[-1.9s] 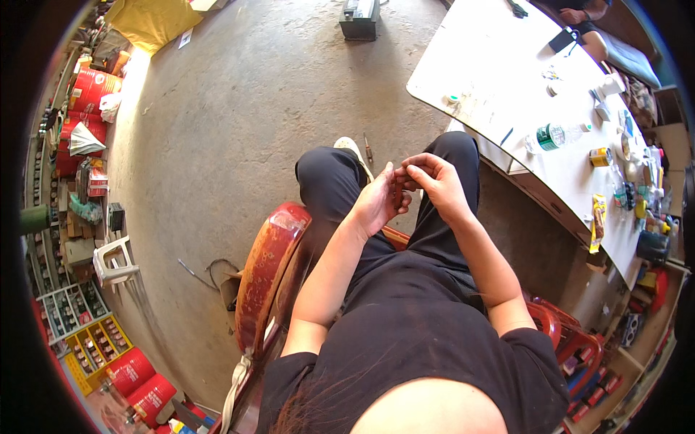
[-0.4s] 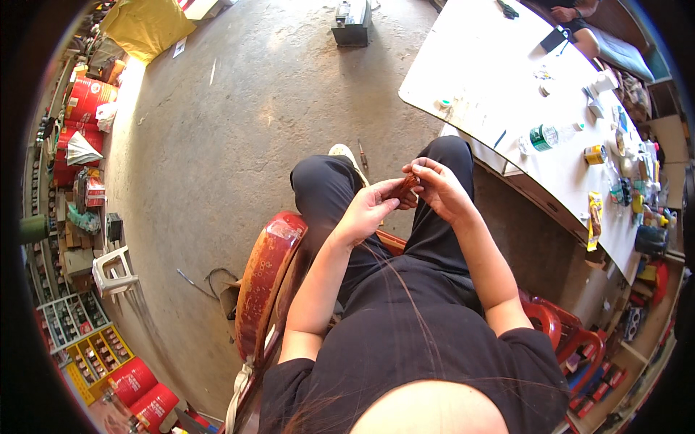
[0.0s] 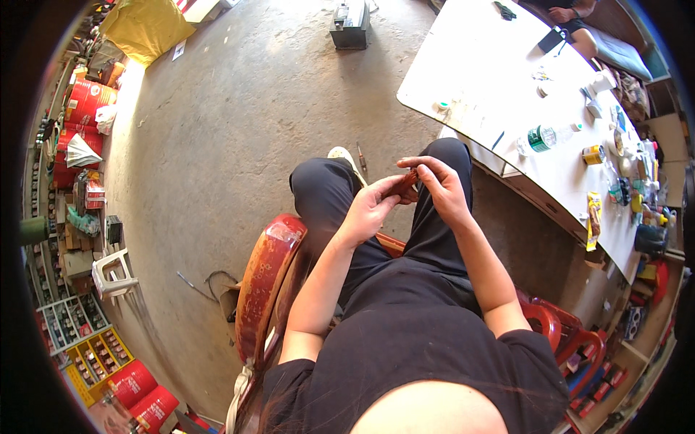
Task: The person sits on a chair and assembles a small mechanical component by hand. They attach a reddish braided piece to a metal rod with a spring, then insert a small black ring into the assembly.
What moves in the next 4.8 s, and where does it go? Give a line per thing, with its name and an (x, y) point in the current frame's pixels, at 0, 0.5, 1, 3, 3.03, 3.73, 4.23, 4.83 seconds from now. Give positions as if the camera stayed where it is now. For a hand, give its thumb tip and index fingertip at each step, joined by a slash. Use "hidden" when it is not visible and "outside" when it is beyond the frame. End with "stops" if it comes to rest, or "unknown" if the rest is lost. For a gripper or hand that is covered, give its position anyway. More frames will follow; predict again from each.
reddish copper wire bundle: (406, 181) (400, 176) (405, 176) (437, 122) (432, 124) (446, 132) (418, 166) (428, 164)
metal rod tool with dark handle: (362, 159) (362, 159) (362, 159) (379, 193) (380, 196) (386, 205) stops
left hand: (398, 197)/(411, 175) (409, 188)/(404, 172) (408, 187)/(403, 171) (390, 155)/(394, 157) (392, 157)/(396, 159) (412, 165)/(413, 164) (408, 161)/(407, 154) (413, 170)/(408, 166)
right hand: (418, 169)/(405, 165) (410, 174)/(401, 163) (413, 171)/(405, 165) (429, 130)/(422, 131) (427, 130)/(422, 130) (445, 125)/(436, 125) (416, 164)/(409, 177) (437, 139)/(411, 159)

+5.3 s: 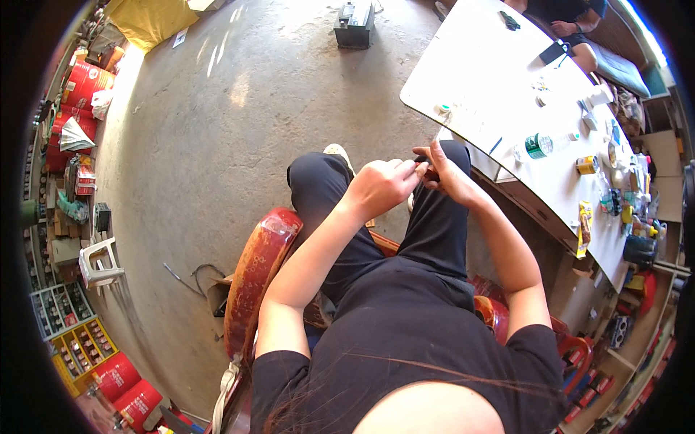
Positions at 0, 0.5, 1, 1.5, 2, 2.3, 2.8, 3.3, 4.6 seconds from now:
reddish copper wire bundle: (429, 171) (412, 177) (423, 175) (412, 173) (402, 183) (415, 146) (403, 193) (409, 157) (426, 198)
left hand: (411, 179)/(421, 168) (408, 173)/(409, 172) (412, 183)/(415, 177) (402, 181)/(400, 178) (399, 170)/(400, 168) (406, 172)/(409, 173) (407, 174)/(407, 173) (406, 176)/(409, 174) (419, 197)/(420, 200)
right hand: (435, 141)/(415, 154) (417, 162)/(401, 161) (430, 141)/(407, 158) (418, 172)/(410, 175) (416, 182)/(412, 177) (424, 154)/(425, 151) (418, 188)/(415, 183) (418, 163)/(423, 161) (433, 203)/(431, 201)

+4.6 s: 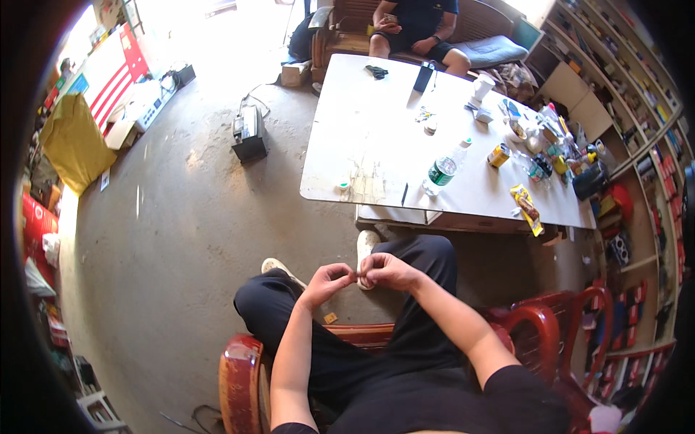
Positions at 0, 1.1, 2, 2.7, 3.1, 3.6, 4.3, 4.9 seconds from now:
reddish copper wire bundle: (359, 276) (377, 302) (379, 218) (372, 228) (368, 232) (374, 215) (363, 299) (367, 290)
left hand: (353, 277)/(356, 280) (367, 270)/(369, 275) (368, 269)/(373, 275) (370, 266)/(371, 270) (366, 264)/(368, 269) (358, 262)/(361, 271) (351, 260)/(350, 266) (350, 256)/(350, 263)
right hand: (367, 277)/(365, 275) (388, 290)/(388, 282) (390, 229)/(391, 226) (385, 239)/(384, 230) (384, 243)/(383, 239) (384, 226)/(381, 223) (378, 282)/(375, 275) (380, 279)/(376, 272)

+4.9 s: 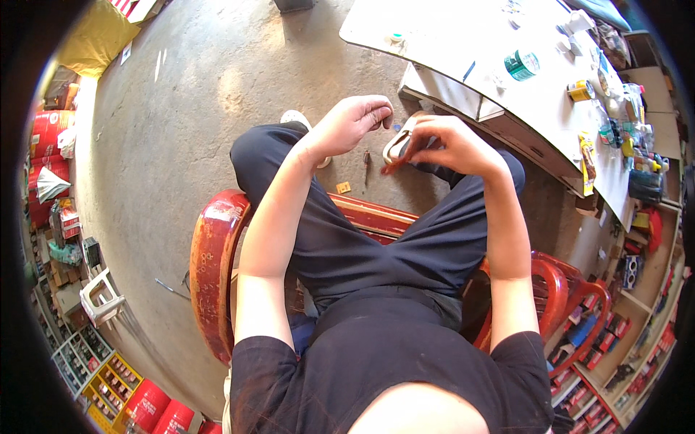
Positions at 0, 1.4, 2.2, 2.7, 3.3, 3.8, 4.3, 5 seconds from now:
reddish copper wire bundle: (397, 163) (403, 157) (414, 137) (393, 174) (387, 184) (392, 179) (400, 185) (412, 132)
metal rod tool with dark handle: (367, 165) (368, 181) (373, 169) hidden hidden hidden hidden hidden
left hand: (389, 114)/(386, 124) (405, 141)/(404, 137) (405, 139)/(410, 147) (405, 143)/(405, 139) (400, 140)/(399, 145) (401, 132)/(396, 142) (408, 150)/(409, 156) (405, 131)/(408, 138)
right hand: (418, 154)/(416, 145) (420, 153)/(417, 146) (428, 143)/(425, 138) (418, 168)/(416, 156) (411, 169)/(410, 160) (415, 172)/(417, 162) (422, 172)/(424, 163) (432, 137)/(430, 130)

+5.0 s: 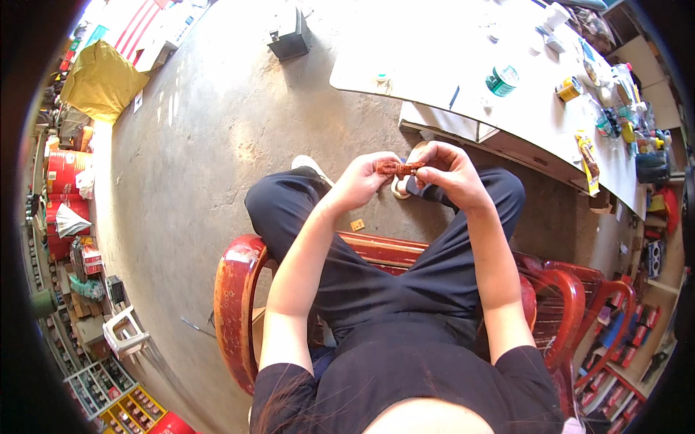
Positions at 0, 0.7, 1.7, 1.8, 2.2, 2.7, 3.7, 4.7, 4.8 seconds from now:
reddish copper wire bundle: (402, 168) (407, 155) (405, 164) (407, 163) (406, 163) (411, 151) (424, 115) (395, 202) (409, 135)
left hand: (397, 167)/(401, 174) (396, 168)/(396, 162) (397, 168)/(403, 169) (397, 169)/(402, 170) (395, 170)/(400, 171) (397, 184)/(401, 184) (388, 180)/(394, 187) (379, 162)/(381, 166) (393, 168)/(396, 172)
right hand: (419, 170)/(417, 164) (425, 161)/(422, 152) (423, 160)/(415, 155) (423, 156)/(415, 155) (422, 157)/(414, 155) (417, 157)/(418, 150) (443, 123)/(436, 115) (416, 174)/(411, 172) (425, 146)/(418, 140)

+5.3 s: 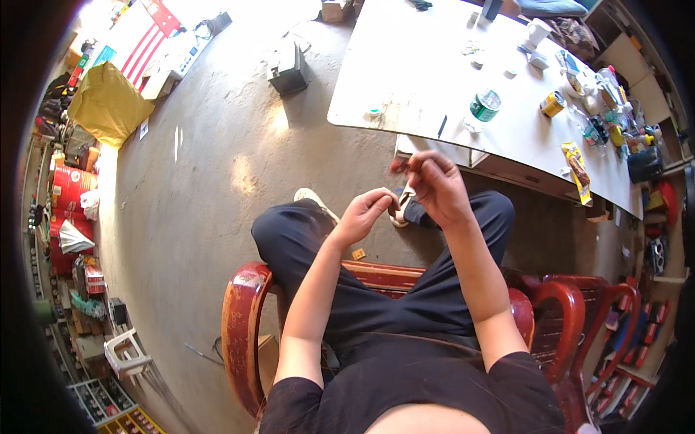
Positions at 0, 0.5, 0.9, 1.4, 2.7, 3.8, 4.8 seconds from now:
reddish copper wire bundle: (403, 166) (405, 226) (394, 207) (409, 160) (400, 117) (365, 194) (394, 137)
metal rod tool with dark handle: (369, 226) (357, 229) (374, 208) hidden hidden (316, 230) hidden
left hand: (390, 200)/(396, 208) (368, 181)/(370, 191) (372, 187)/(372, 191) (394, 198)/(393, 204) (373, 197)/(381, 203) (337, 168)/(345, 177) (389, 206)/(398, 213)
right hand: (426, 165)/(417, 159) (419, 214)/(415, 210) (408, 199)/(402, 194) (422, 171)/(421, 159) (422, 128)/(418, 119) (377, 185)/(370, 179) (411, 152)/(408, 141)

